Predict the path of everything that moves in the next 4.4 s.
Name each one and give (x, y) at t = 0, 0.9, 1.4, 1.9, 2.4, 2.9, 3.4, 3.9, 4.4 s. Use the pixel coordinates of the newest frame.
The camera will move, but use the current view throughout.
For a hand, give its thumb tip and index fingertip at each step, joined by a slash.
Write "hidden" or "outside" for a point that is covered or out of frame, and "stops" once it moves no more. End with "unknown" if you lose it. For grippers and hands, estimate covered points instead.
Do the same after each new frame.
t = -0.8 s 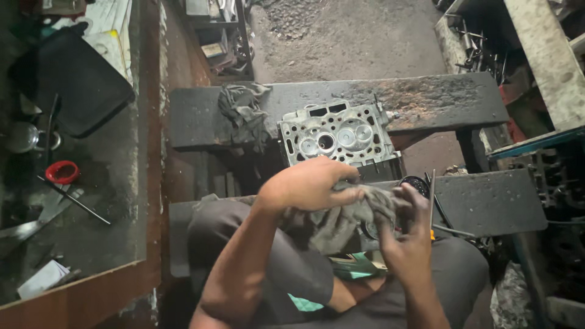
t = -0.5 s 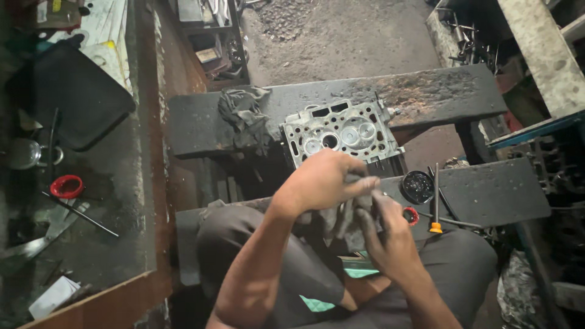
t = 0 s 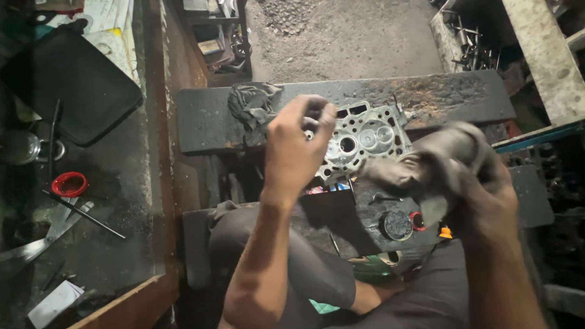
light grey wiping rag: (434, 166) (361, 170) (332, 211) (416, 178) (370, 127) (346, 240) (335, 184) (388, 169) hidden
left hand: (332, 108)/(326, 107) (335, 118)/(319, 105) (323, 109)/(322, 116) (303, 100)/(288, 93) (299, 99)/(288, 91) (373, 177)/(343, 177) (316, 113)/(305, 120) (319, 112)/(301, 100) (314, 109)/(299, 100)
right hand: (442, 161)/(439, 144) (351, 138)/(348, 149) (347, 236)/(347, 205) (415, 162)/(405, 155) (353, 153)/(358, 151) (355, 233)/(350, 210) (368, 238)/(365, 224) (384, 156)/(380, 152) (351, 158)/(358, 158)

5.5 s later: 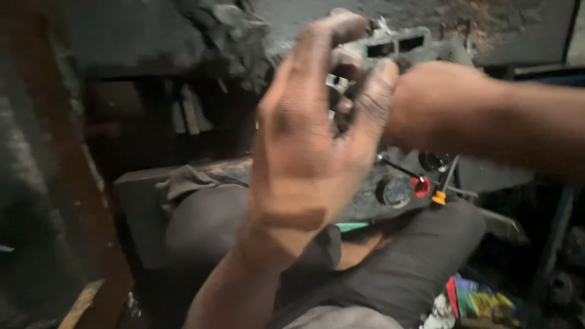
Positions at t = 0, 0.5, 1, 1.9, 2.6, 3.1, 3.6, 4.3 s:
light grey wiping rag: hidden (389, 185) (362, 249) (407, 223) (517, 325) (452, 264) (424, 276) (403, 274)
metal engine valve: (396, 167) (396, 167) (396, 167) hidden hidden (417, 208) (421, 212) (411, 222)
left hand: (390, 79)/(361, 35) (402, 102)/(379, 64) (411, 234)/(408, 199) (414, 212)/(424, 184) (402, 205)/(414, 184) (490, 246)/(506, 243) (512, 270)/(506, 257) (511, 293)/(528, 288)
right hand: (390, 138)/(389, 128) (407, 144)/(384, 148) (342, 248)/(345, 243) (376, 272)/(371, 257) outside/(509, 314) (472, 278)/(456, 232) (451, 277)/(435, 245) (444, 255)/(418, 232)

